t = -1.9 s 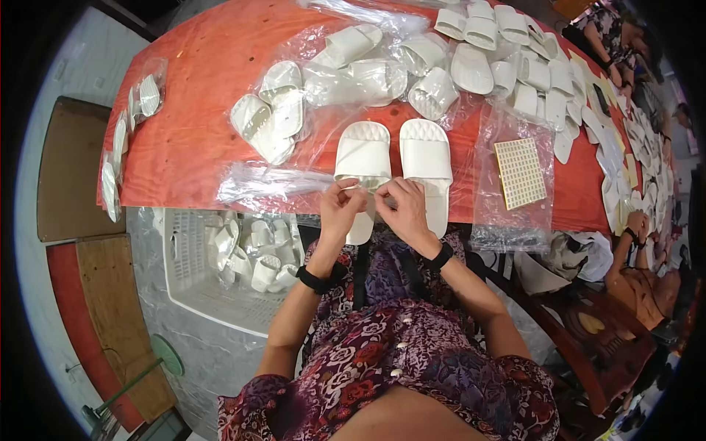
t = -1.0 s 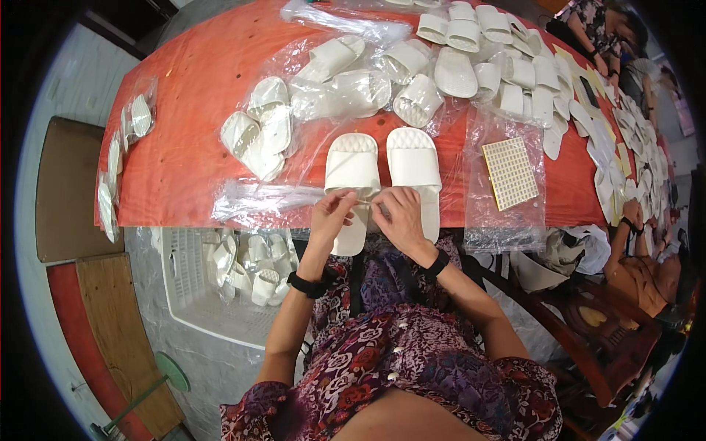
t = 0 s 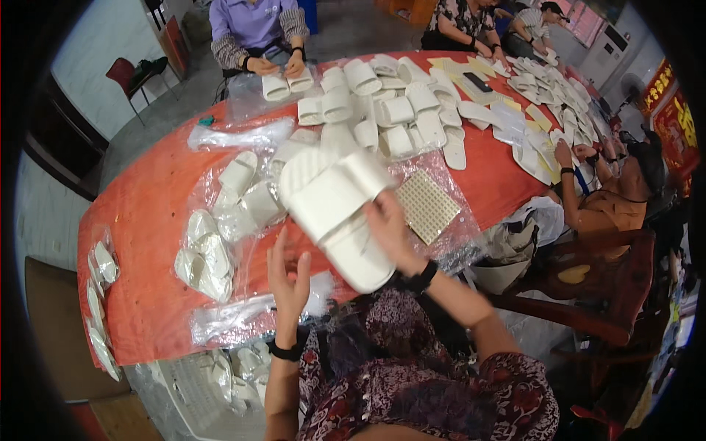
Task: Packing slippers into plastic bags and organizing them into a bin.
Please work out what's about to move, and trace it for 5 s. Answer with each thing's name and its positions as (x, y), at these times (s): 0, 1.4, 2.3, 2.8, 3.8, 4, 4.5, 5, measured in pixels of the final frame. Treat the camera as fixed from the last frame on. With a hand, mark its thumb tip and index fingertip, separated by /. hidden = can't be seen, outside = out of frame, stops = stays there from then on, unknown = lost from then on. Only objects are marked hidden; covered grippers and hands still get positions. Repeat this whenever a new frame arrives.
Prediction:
white slipper (left foot): (334, 224) (453, 151) stops
white slipper (right foot): (370, 198) (479, 143) stops
white slipper (left foot): (201, 275) (222, 283) (278, 302) (276, 293) (307, 289) stops
white slipper (right foot): (210, 243) (223, 243) (279, 263) (293, 257) (348, 277) stops
clear plastic bag: (206, 257) (237, 258) (291, 279) (299, 280) (264, 215) (262, 185) (314, 295) (319, 288)
left hand: (305, 254)/(286, 231) (265, 270)/(267, 260) (244, 252)/(237, 254) (242, 240)/(241, 238) (234, 259)/(215, 241) (222, 253)/(195, 231) (255, 290)/(256, 290) (270, 289)/(268, 292)
right hand: (365, 205)/(365, 201) (257, 248)/(254, 250) (282, 253)/(271, 234) (316, 237)/(314, 229) (299, 157)/(294, 160) (322, 134)/(312, 141) (340, 195)/(340, 202) (359, 269)/(373, 263)

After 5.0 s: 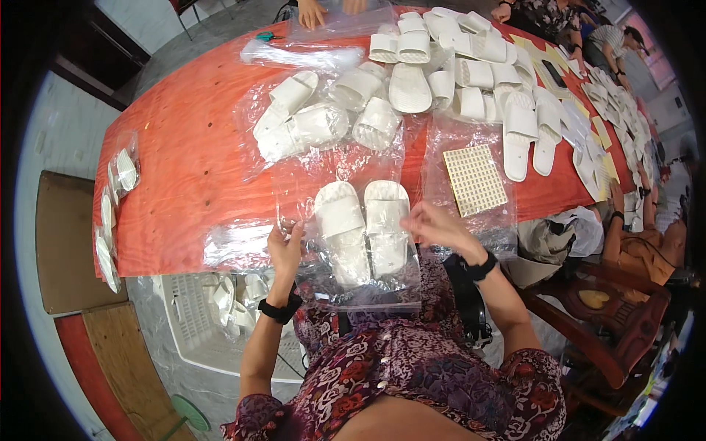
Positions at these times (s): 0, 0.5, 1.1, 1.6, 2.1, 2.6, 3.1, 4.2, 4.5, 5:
clear plastic bag: (351, 232) (355, 235) (358, 233) (471, 195) (461, 191) (455, 191) (454, 187) (463, 184) stops
yellow sticker sheet: (475, 180) (475, 180) (475, 180) (475, 180) (475, 180) (482, 178) (523, 181) (469, 174) stops
left hand: (301, 223)/(297, 225) (300, 230)/(300, 233) (378, 146)/(372, 117) (442, 173)/(447, 142) (435, 216)/(452, 181) (438, 217)/(454, 187) (443, 216)/(461, 195) (360, 189)/(360, 183) stops
right hand: (403, 222)/(415, 219) (410, 246)/(411, 242) (412, 252)/(415, 246) (502, 205)/(502, 207) (508, 196)/(506, 198) (501, 198)/(506, 196) (537, 199)/(539, 198) (378, 180)/(380, 175) (374, 183)/(375, 180) (370, 187)/(372, 184)

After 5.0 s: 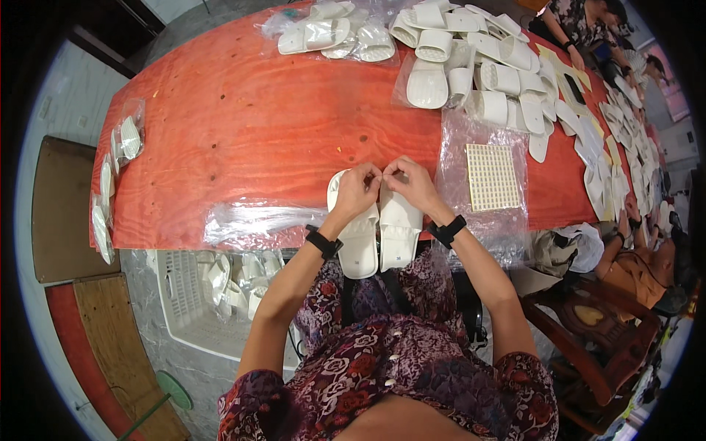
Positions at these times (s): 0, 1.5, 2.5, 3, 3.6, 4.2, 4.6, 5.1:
white slipper (left foot): (355, 228) (354, 231) (326, 207) (315, 197) stops
white slipper (right foot): (399, 224) (398, 227) (369, 197) (362, 190) stops
thin clear plastic tie: hidden hidden hidden (424, 211) (409, 219) (426, 199) (436, 201) (444, 202)
left hand: (378, 178)/(377, 177) (379, 173)/(375, 173) (318, 195)/(318, 161) (283, 217)/(270, 197) unknown
right hand: (388, 179)/(390, 175) (385, 175)/(389, 171) (379, 189)/(378, 159) (444, 216)/(443, 209) (428, 227)/(431, 223) (459, 198)/(458, 200) (468, 187)/(466, 189) (490, 193)/(487, 193)

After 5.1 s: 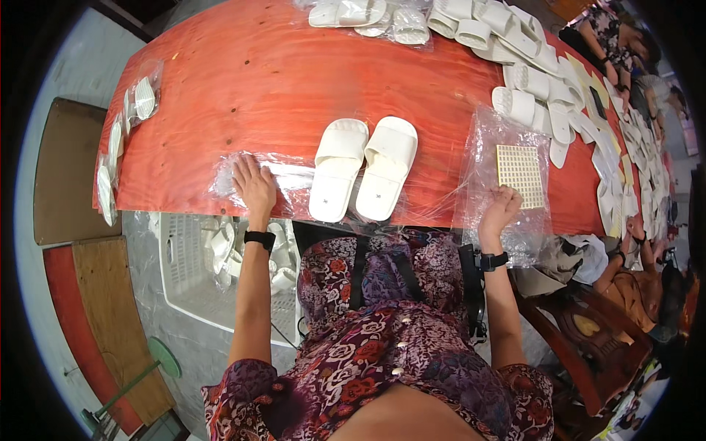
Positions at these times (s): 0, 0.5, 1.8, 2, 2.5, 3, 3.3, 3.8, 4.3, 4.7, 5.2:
white slipper (right foot): (386, 168) (386, 168) (386, 168) (386, 168) (394, 169) (400, 172) stops
thin clear plastic tie: (463, 192) (502, 215) (442, 162) (389, 173) (389, 165) (380, 152) (383, 152) (386, 146) (387, 129) (390, 135) (383, 155)
left hand: (264, 168)/(247, 155) (266, 166)/(248, 154) (322, 187)/(318, 184) (345, 158)/(336, 146) (377, 160)/(368, 158) (377, 135)/(370, 136) (381, 140)/(374, 143) (380, 138)/(375, 138) (375, 123)/(371, 123) (391, 144)/(389, 140) (410, 190)/(411, 185)
right hand: (510, 189)/(507, 189) (556, 209)/(551, 209) (453, 156)/(444, 152) (398, 172)/(390, 169) (399, 165)/(393, 167) (395, 171)/(389, 168) (390, 169)/(388, 160) (392, 171)/(389, 159) (402, 141)/(404, 133) (388, 133)/(386, 131) (367, 138)/(364, 144)

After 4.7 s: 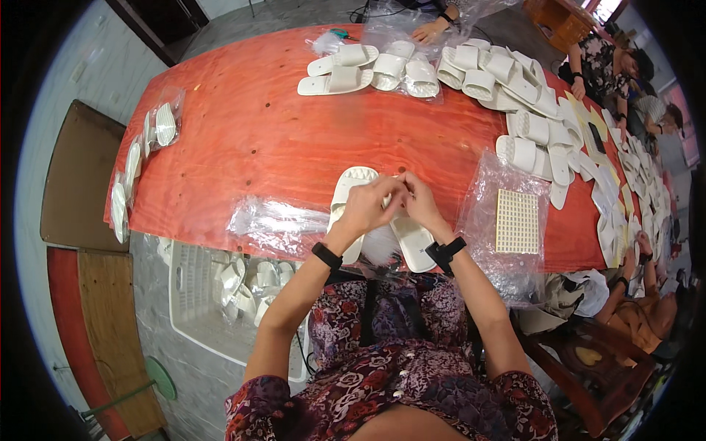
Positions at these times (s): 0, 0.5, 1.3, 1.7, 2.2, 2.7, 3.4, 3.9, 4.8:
white slipper (left foot): (350, 211) (350, 211) (350, 211) (350, 209) (349, 211) (353, 212) (361, 228) stops
thin clear plastic tie: (397, 187) (391, 206) (367, 207) (365, 204) (368, 202) (370, 197) (367, 185) (388, 181) (374, 184)
left hand: (399, 197)/(397, 193) (415, 239)/(416, 234) (352, 220)/(353, 222) (356, 217)/(355, 221) (358, 211)/(361, 207) (361, 207)/(363, 197) (364, 189)/(357, 184) (381, 184)/(381, 178) (369, 184)/(372, 182)
right hand: (395, 185)/(394, 183) (377, 190)/(373, 195) (379, 183)/(378, 181) (372, 186)/(372, 180) (372, 191)/(373, 186) (370, 182)/(371, 182) (376, 179)/(373, 180) (390, 181)/(394, 175) (382, 186)/(385, 184)

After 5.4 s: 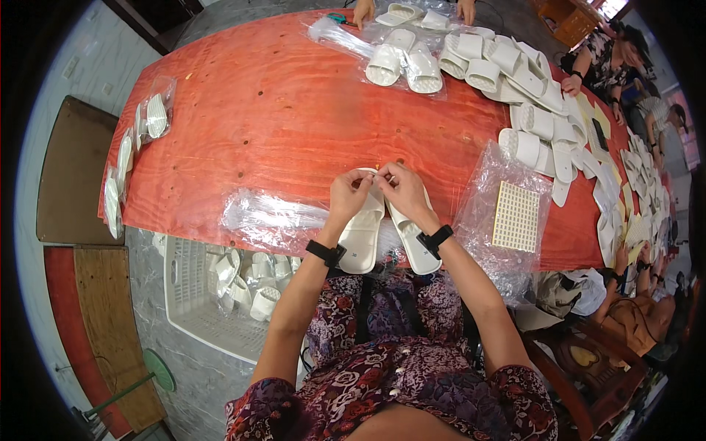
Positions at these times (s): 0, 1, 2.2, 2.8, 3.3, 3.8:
white slipper (left foot): (361, 223) (361, 223) (378, 208) hidden hidden hidden
white slipper (right foot): (414, 227) (414, 227) (415, 204) (543, 129) hidden hidden
left hand: (369, 178)/(371, 176) (370, 179)/(368, 177) (364, 201)/(355, 171) (414, 210)/(408, 169) (233, 342)/(226, 344) (282, 350)/(278, 347)
right hand: (381, 180)/(384, 177) (381, 178)/(383, 178) (391, 213)/(404, 200) (551, 150)/(553, 135) (432, 175)/(426, 166) (311, 277)/(302, 256)

